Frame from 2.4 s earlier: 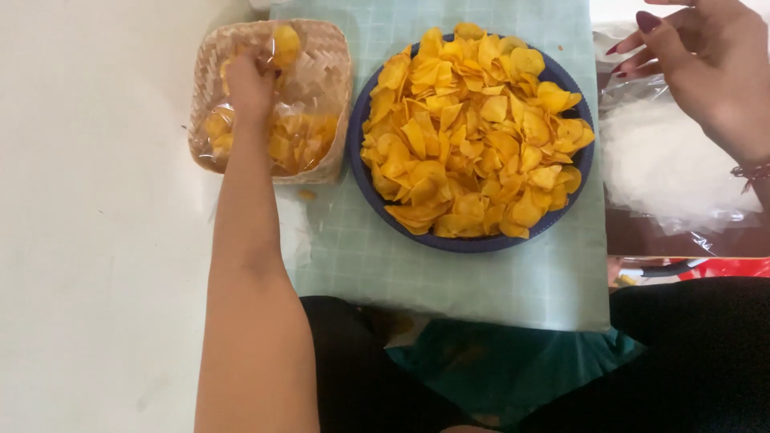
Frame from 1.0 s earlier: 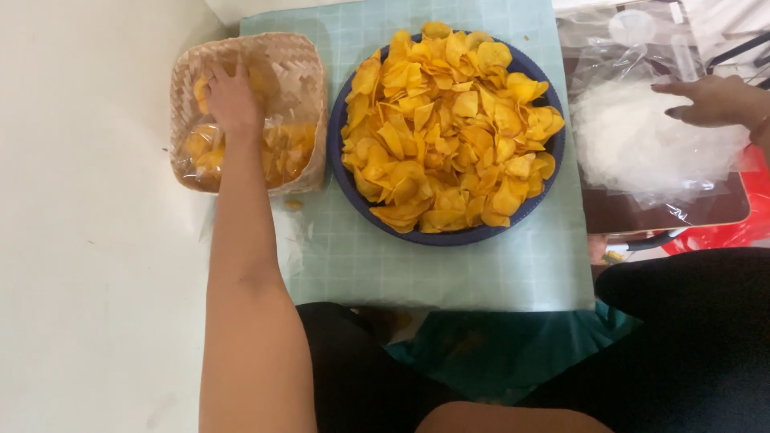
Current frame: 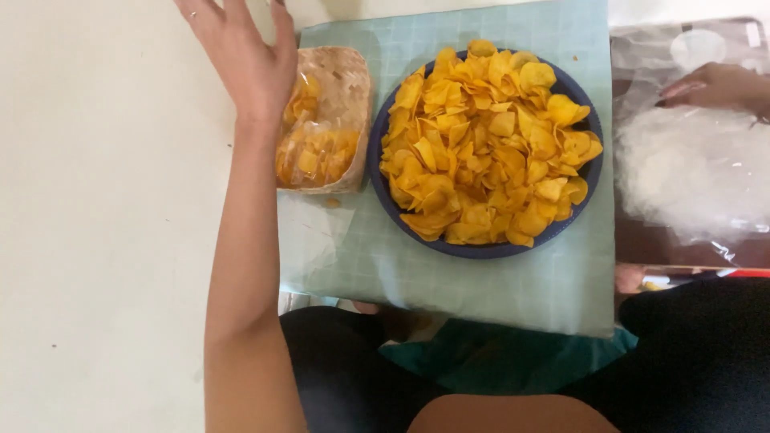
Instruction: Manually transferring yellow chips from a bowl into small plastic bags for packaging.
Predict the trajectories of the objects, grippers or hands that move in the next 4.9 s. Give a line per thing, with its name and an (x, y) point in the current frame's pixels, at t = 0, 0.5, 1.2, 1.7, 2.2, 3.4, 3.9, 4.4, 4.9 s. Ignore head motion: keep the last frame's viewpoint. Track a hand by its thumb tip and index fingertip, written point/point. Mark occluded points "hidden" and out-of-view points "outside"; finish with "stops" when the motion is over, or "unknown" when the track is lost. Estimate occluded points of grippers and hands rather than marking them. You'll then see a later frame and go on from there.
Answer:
clear plastic bag: hidden hidden (480, 233) (419, 135) (396, 110) (450, 74) (452, 70) (475, 96) (471, 102)

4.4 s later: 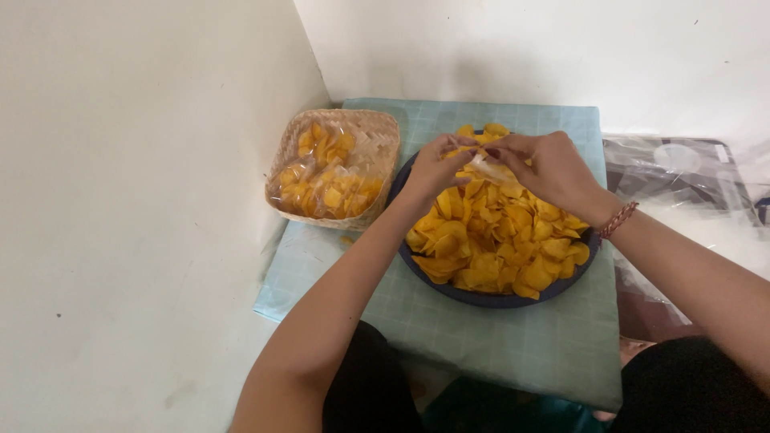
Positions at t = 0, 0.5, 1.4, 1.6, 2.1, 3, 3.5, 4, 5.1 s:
clear plastic bag: (491, 168) (486, 173) (503, 158) (520, 151) (510, 170) (435, 136) (434, 144) (432, 144) (451, 152)
left hand: (475, 150)/(475, 148) (476, 157)/(485, 158) (467, 162)/(491, 138) (485, 161)/(510, 135) (500, 130)/(505, 116) (411, 128)/(420, 138) (413, 130)/(423, 137) (408, 133)/(419, 139) (433, 133)/(444, 146)
right hand: (498, 152)/(484, 145) (485, 161)/(480, 140) (507, 172)/(499, 152) (513, 182)/(502, 178) (497, 194)/(471, 190) (478, 207)/(465, 171) (488, 231)/(452, 215) (487, 219)/(476, 212) (478, 372)/(437, 347)

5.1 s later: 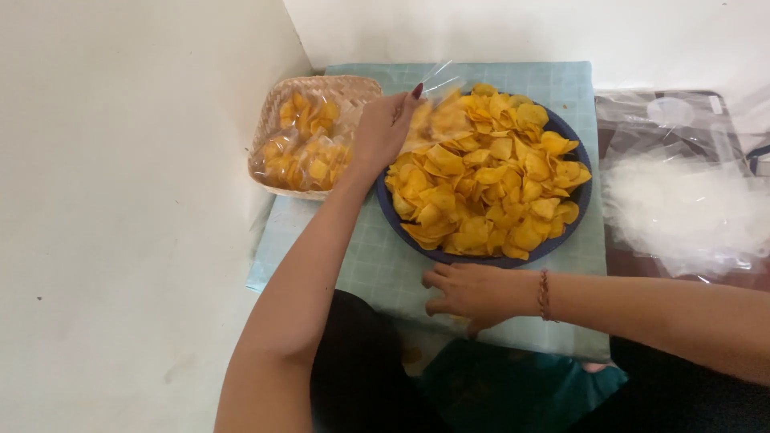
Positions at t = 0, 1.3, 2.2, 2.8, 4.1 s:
clear plastic bag: (436, 111) (426, 109) (432, 120) (461, 136) (470, 119)
small bunch of yellow chips: hidden (496, 137) (499, 106) (480, 107) (462, 126)
left hand: (415, 91)/(427, 105) (401, 95)/(413, 106) (417, 103)/(421, 128) (450, 110)/(467, 128) (439, 102)/(451, 98)
right hand: (469, 331)/(429, 310) (485, 146)/(475, 146) (512, 101)/(507, 102) (499, 89)/(497, 92) (479, 121)/(499, 116)

